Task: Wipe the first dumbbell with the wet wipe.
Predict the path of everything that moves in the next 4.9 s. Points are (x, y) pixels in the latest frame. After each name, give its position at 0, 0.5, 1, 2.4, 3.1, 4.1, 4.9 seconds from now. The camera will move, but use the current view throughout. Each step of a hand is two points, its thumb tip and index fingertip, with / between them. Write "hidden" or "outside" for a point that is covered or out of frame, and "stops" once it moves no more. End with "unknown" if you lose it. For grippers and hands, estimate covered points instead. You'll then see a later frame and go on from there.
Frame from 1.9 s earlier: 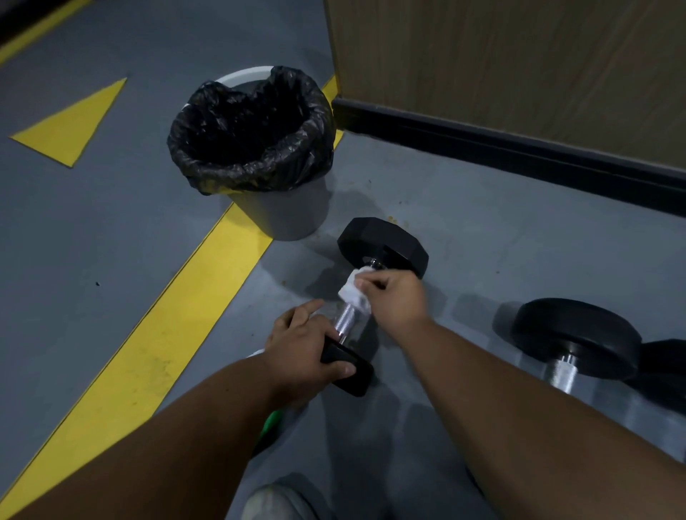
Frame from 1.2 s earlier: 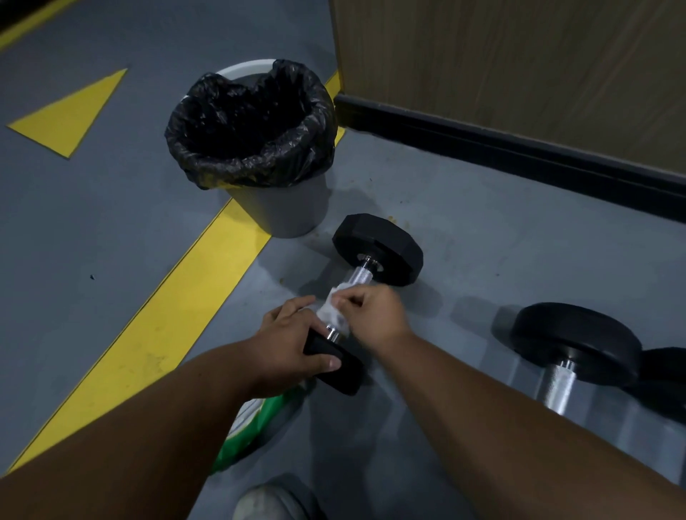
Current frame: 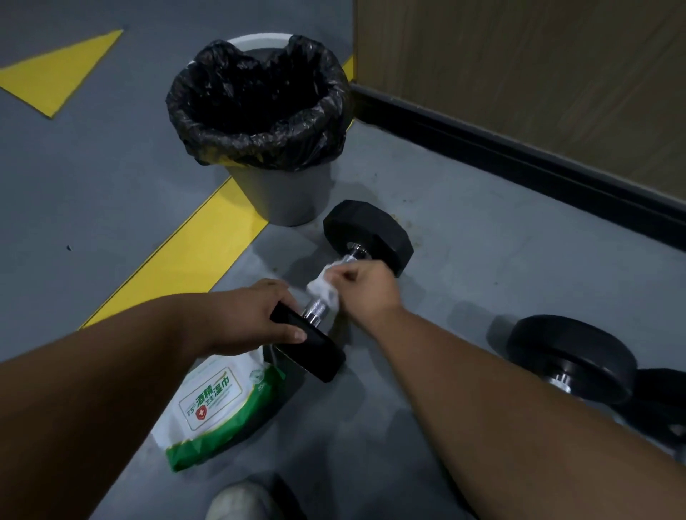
white wet wipe: (325, 285) (313, 298) (329, 272) (313, 296) (328, 279) (337, 267) (307, 301)
black faceted dumbbell: (334, 286) (331, 284) (330, 284) (333, 282) (332, 284) (330, 284) (323, 278)
left hand: (305, 336)/(300, 311) (322, 362)/(297, 304) (316, 366)/(295, 311) (332, 357)/(312, 324) (330, 345)/(310, 319) (329, 347)/(309, 319) (312, 336)/(295, 311)
right hand: (328, 276)/(324, 275) (324, 278)/(319, 278) (334, 267)/(325, 277) (310, 301)/(304, 297) (330, 273)/(325, 269) (339, 263)/(332, 259) (315, 285)/(309, 281)

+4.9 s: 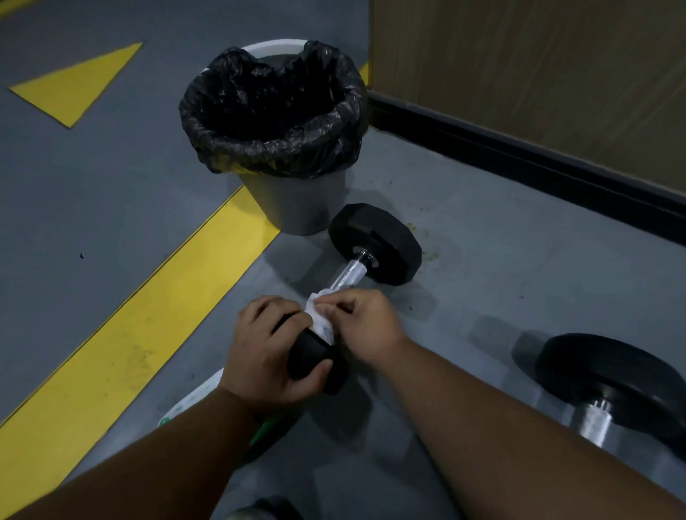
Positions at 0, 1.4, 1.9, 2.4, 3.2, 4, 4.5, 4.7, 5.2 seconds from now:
white wet wipe: (319, 315) (302, 296) (304, 298) (303, 299) (318, 275) (291, 294) (291, 276) (305, 263) (300, 266)
black faceted dumbbell: (338, 292) (322, 281) (323, 281) (322, 281) (318, 283) (305, 276) (298, 272) stops
left hand: (325, 354)/(308, 327) (313, 332)/(298, 324) (313, 331)/(298, 326) (313, 334)/(295, 326) (310, 336)/(291, 327) (281, 309)/(270, 304) (266, 298)/(264, 296) (272, 301)/(276, 302) (297, 334)/(280, 297)
right hand: (328, 299)/(321, 295) (301, 302)/(296, 297) (302, 304)/(297, 299) (301, 302)/(296, 296) (318, 265)/(315, 265) (295, 280)/(291, 275) (295, 267)/(291, 264) (306, 257)/(302, 256) (298, 266)/(293, 263)

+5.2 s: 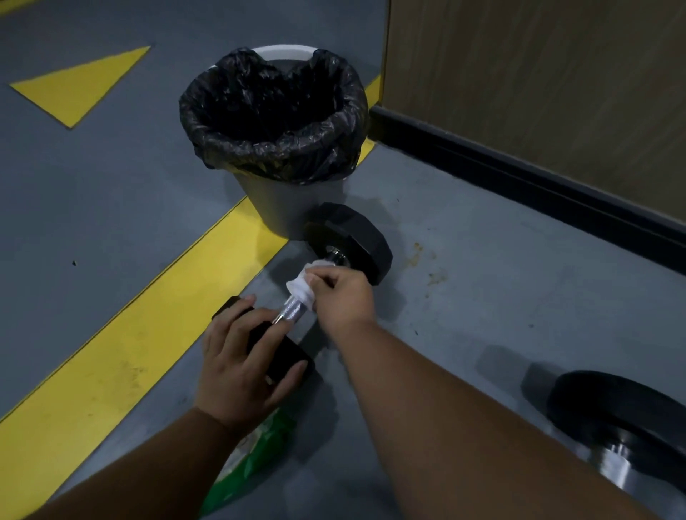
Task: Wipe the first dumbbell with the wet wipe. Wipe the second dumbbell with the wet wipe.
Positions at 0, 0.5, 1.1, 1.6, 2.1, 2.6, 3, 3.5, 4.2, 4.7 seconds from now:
white wet wipe: (304, 284) (301, 292) (301, 304) (442, 382) hidden hidden hidden hidden outside outside
left hand: (300, 359)/(284, 319) (299, 358)/(284, 322) (300, 358)/(283, 323) (352, 460)/(365, 369) unknown
right hand: (302, 285)/(297, 281) (301, 294)/(295, 286) (299, 313)/(292, 302) (454, 398)/(440, 375) unknown

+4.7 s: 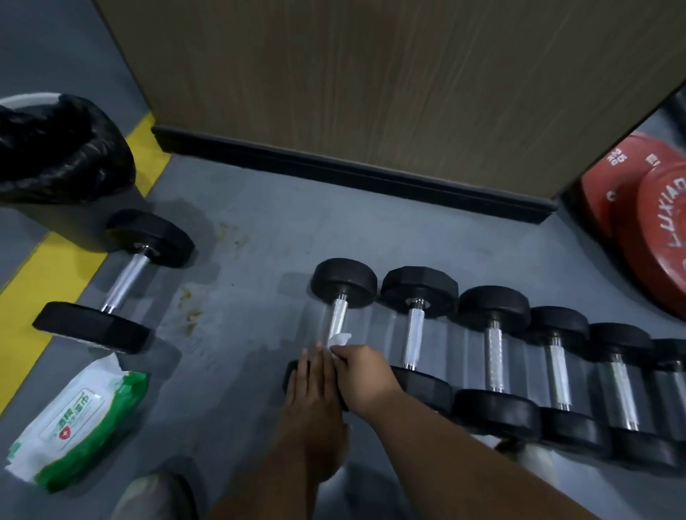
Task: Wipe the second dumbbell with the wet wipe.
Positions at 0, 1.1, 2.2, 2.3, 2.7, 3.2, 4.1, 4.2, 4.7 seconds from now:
white wet wipe: (339, 343) (322, 337) (324, 329) (328, 318) (327, 321) (329, 311) (332, 308) (326, 330) (321, 339)
left hand: (349, 409)/(320, 346) (350, 410)/(323, 359) (349, 391)/(326, 354) (351, 402)/(328, 356) (346, 403)/(326, 357) (348, 408)/(327, 356) (345, 418)/(332, 358) (345, 422)/(331, 361) (345, 426)/(332, 363)
right hand: (339, 358)/(327, 369) (326, 346)/(322, 343) (322, 324)/(330, 332) (328, 312)/(334, 317) (333, 315)/(332, 321) (333, 307)/(328, 306) (336, 311)/(329, 307) (331, 330)/(323, 326) (328, 342)/(319, 337)

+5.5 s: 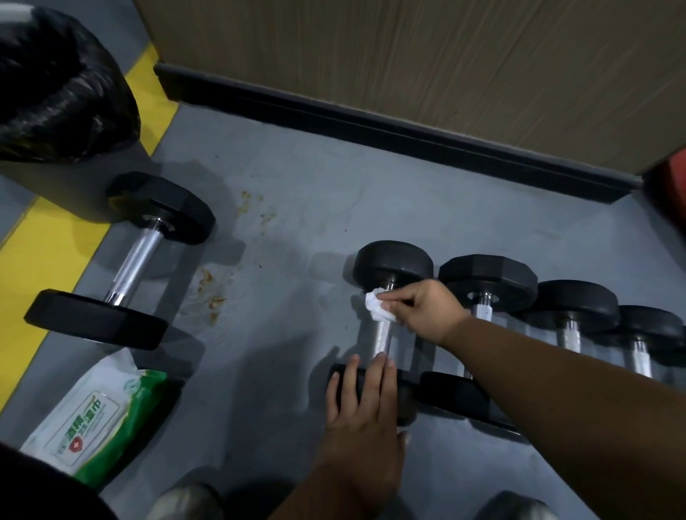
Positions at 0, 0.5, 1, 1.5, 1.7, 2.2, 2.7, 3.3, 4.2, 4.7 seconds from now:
white wet wipe: (378, 305) (371, 305) (367, 309) (357, 324) (351, 352) (352, 327) (360, 312) (350, 315) (350, 316) (341, 328)
small round black dumbbell: (383, 326) (376, 329) (371, 328) (369, 327) (369, 323) (364, 323) (363, 326) (356, 325) (353, 321) (350, 319)
left hand: (406, 447)/(383, 366) (394, 445)/(372, 368) (385, 442)/(361, 360) (381, 418)/(355, 356) (378, 413)/(351, 354) (370, 402)/(344, 353) (378, 410)/(373, 366) (364, 401)/(357, 365) (372, 408)/(364, 366) (361, 404)/(354, 365)
right hand: (387, 310)/(376, 303) (379, 305)/(370, 296) (371, 320)/(363, 312) (365, 320)/(357, 312) (356, 345)/(346, 341) (362, 325)/(362, 324) (359, 311)/(364, 316) (352, 318)/(350, 319) (347, 318)/(350, 318) (340, 326)/(345, 327)

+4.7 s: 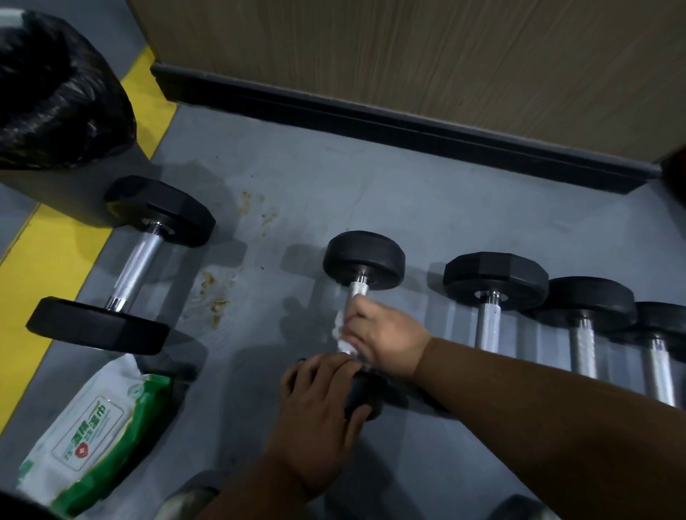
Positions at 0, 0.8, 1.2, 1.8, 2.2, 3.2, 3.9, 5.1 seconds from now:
white wet wipe: (344, 330) (344, 303) (341, 312) (343, 316) (347, 314) (353, 310) (355, 299) hidden
left hand: (364, 409)/(357, 369) (364, 405)/(356, 370) (366, 404)/(360, 368) (367, 401)/(364, 367) (372, 401)/(367, 368) (365, 400)/(359, 366) (366, 399)/(359, 367) (346, 336)/(357, 327)
right hand: (343, 328)/(348, 329) (343, 299)/(346, 298) (342, 313)/(343, 314) (343, 321)/(338, 318) (349, 315)/(344, 310) (364, 316)/(354, 312) (360, 317)/(358, 317) (366, 340)/(361, 339)

